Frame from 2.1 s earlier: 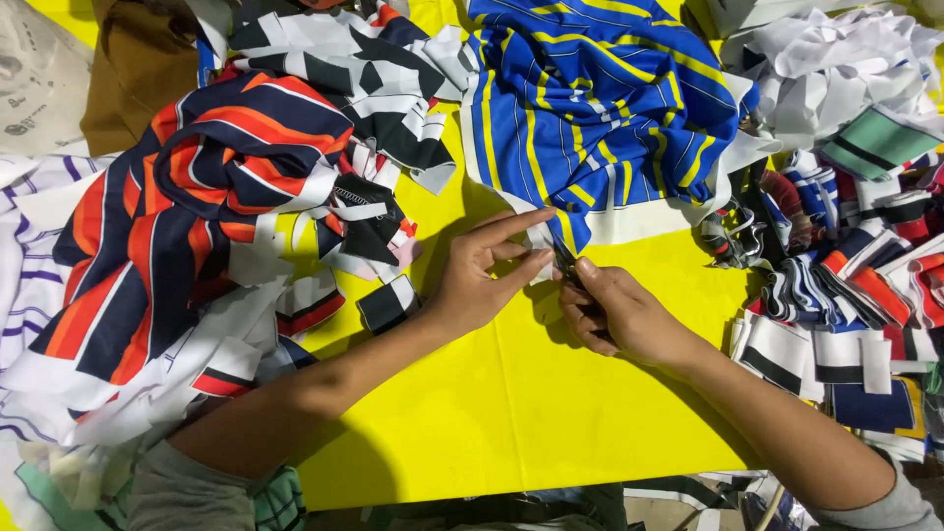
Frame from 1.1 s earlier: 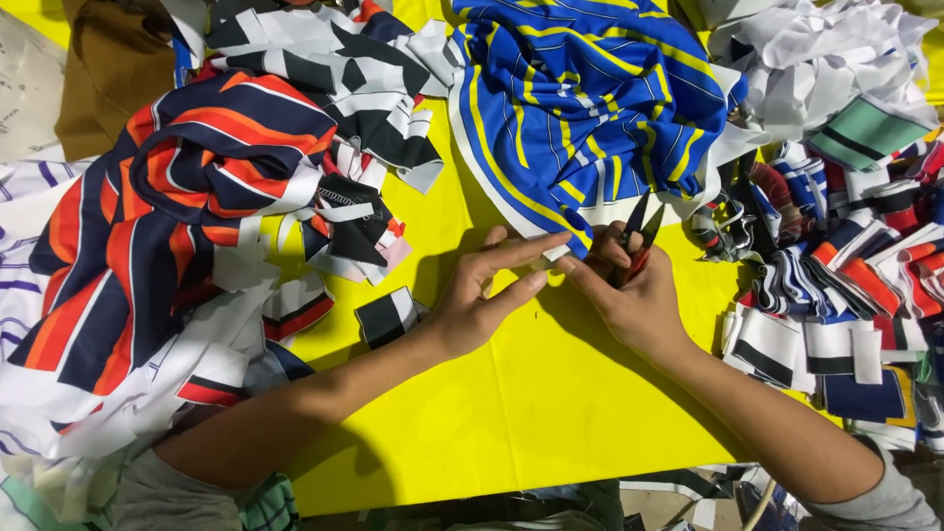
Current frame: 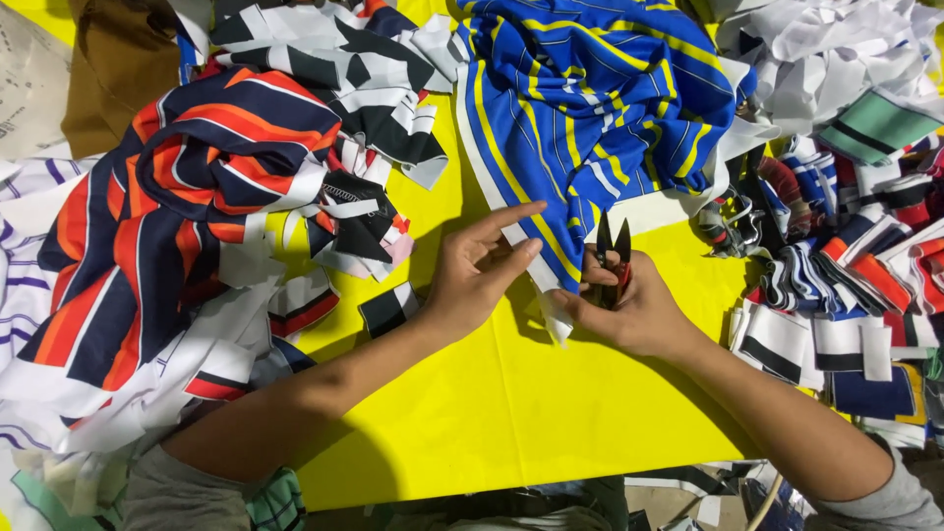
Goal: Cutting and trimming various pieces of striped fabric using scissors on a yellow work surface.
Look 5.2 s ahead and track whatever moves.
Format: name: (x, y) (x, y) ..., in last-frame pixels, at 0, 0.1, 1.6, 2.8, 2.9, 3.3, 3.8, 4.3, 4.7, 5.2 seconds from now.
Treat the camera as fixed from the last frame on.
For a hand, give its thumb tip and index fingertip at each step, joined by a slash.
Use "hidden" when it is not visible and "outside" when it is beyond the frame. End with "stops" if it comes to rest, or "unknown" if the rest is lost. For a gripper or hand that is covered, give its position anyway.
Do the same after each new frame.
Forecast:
thread snips with red handle: (612, 265) (611, 267) (594, 292) (579, 283) stops
left hand: (537, 253)/(547, 208) (533, 250)/(544, 204) (552, 268)/(552, 201) (559, 286)/(563, 216) (557, 288)/(562, 218) (559, 286)/(560, 215) (561, 287)/(561, 213) stops
right hand: (553, 295)/(609, 295) (556, 297)/(610, 295) (588, 261)/(586, 314) (577, 281)/(581, 320) (581, 276)/(584, 318) (581, 274)/(586, 320) (581, 270)/(582, 325) (582, 270)/(580, 335) (584, 270)/(582, 340) (582, 267)/(580, 331)

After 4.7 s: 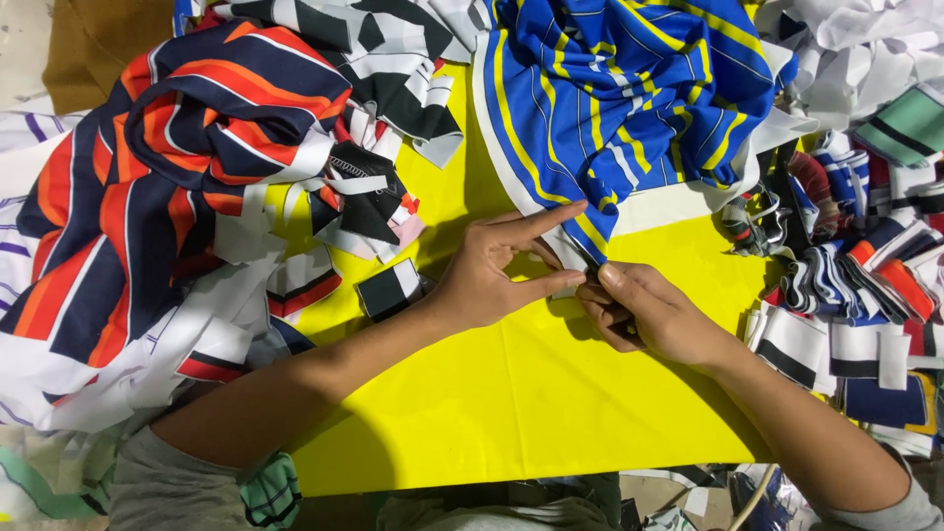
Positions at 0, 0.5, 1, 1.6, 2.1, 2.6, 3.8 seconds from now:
left hand: (581, 286)/(587, 202) (580, 287)/(587, 206) (585, 291)/(592, 208) (582, 293)/(592, 211) (581, 294)/(587, 201) (583, 296)/(589, 201) (584, 306)/(594, 206)
right hand: (606, 264)/(597, 336) (604, 260)/(595, 327) (603, 262)/(596, 324) (604, 264)/(593, 330) (606, 261)/(596, 334) (605, 256)/(600, 328) (598, 260)/(611, 319)

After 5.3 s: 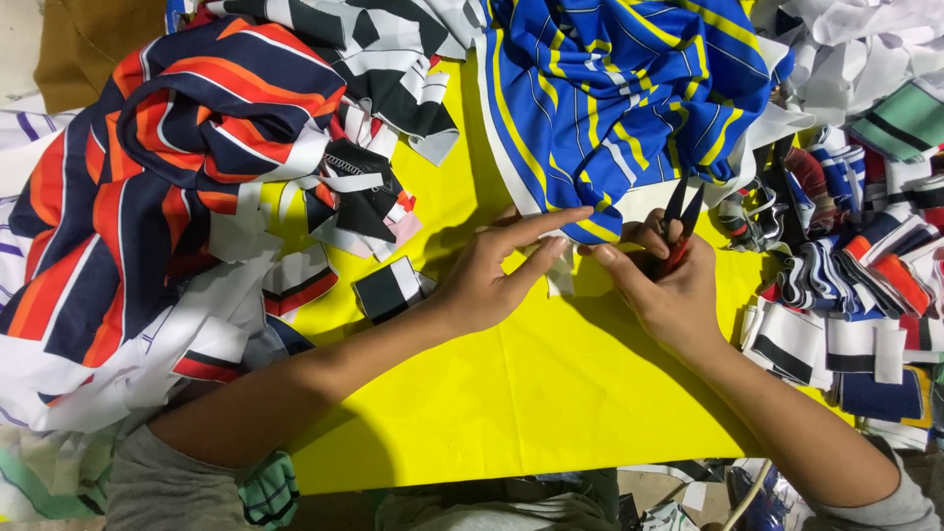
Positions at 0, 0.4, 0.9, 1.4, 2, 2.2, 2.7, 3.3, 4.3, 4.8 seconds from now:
thread snips with red handle: (676, 233) (676, 223) (592, 273) (595, 268) (600, 270) stops
left hand: (565, 241)/(597, 204) (553, 230)/(567, 194) (547, 226)/(570, 204) (550, 239)/(577, 209) (549, 246)/(577, 221) (550, 247)/(578, 222) (550, 247)/(578, 219) (548, 249)/(573, 222) (549, 248)/(575, 220) (545, 241)/(571, 213)
right hand: (608, 248)/(649, 267) (604, 234)/(656, 254) (601, 264)/(612, 316) (603, 255)/(613, 317) (604, 255)/(630, 307) stops

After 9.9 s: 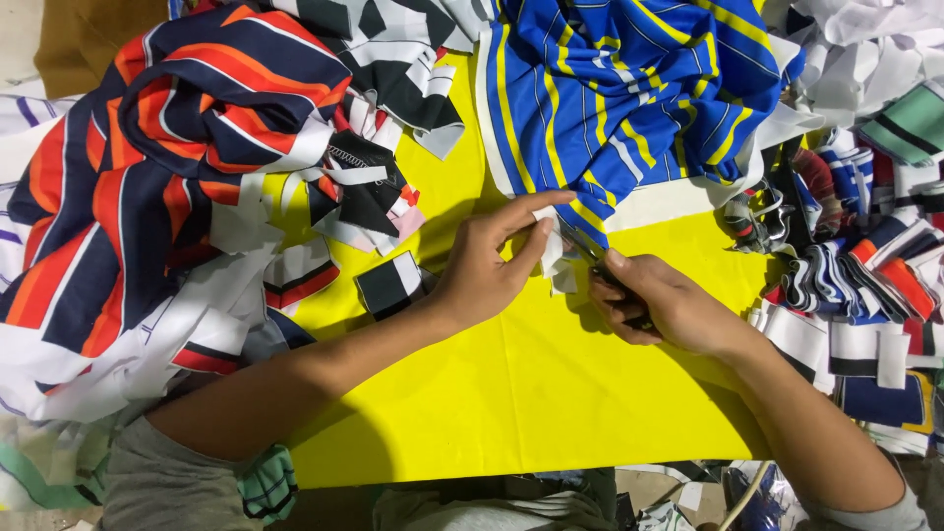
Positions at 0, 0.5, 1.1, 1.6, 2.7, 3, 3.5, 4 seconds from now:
left hand: (553, 229)/(575, 193) (567, 263)/(583, 186) (567, 275)/(587, 193) (570, 279)/(592, 195) stops

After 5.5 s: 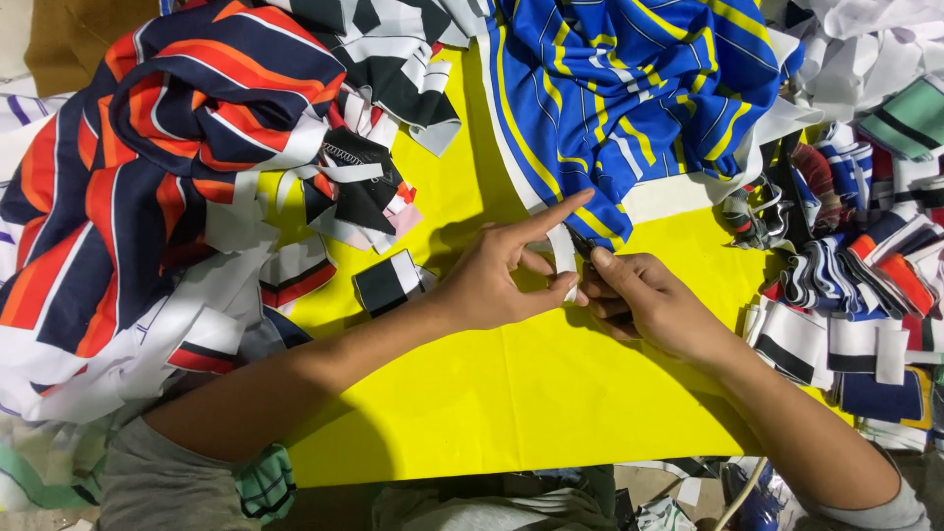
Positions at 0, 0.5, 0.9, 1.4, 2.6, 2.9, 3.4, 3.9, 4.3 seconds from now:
thread snips with red handle: (590, 255) (587, 255) (586, 255) (587, 256) (589, 256) (590, 257) (694, 236) (715, 222) (753, 226)
left hand: (567, 288)/(590, 195) (569, 286)/(595, 191) (566, 289)/(589, 197) (565, 290)/(585, 196) (568, 289)/(587, 195) (569, 274)/(583, 176) (533, 224)/(555, 175) (544, 199)/(562, 181) (558, 216)/(576, 189)
right hand: (597, 243)/(603, 311) (592, 249)/(608, 314) (591, 248)/(607, 313) (592, 251)/(608, 312) (590, 246)/(606, 310) (597, 246)/(605, 310) (725, 224)/(682, 269) (633, 227)/(682, 246) (673, 245)/(708, 241)

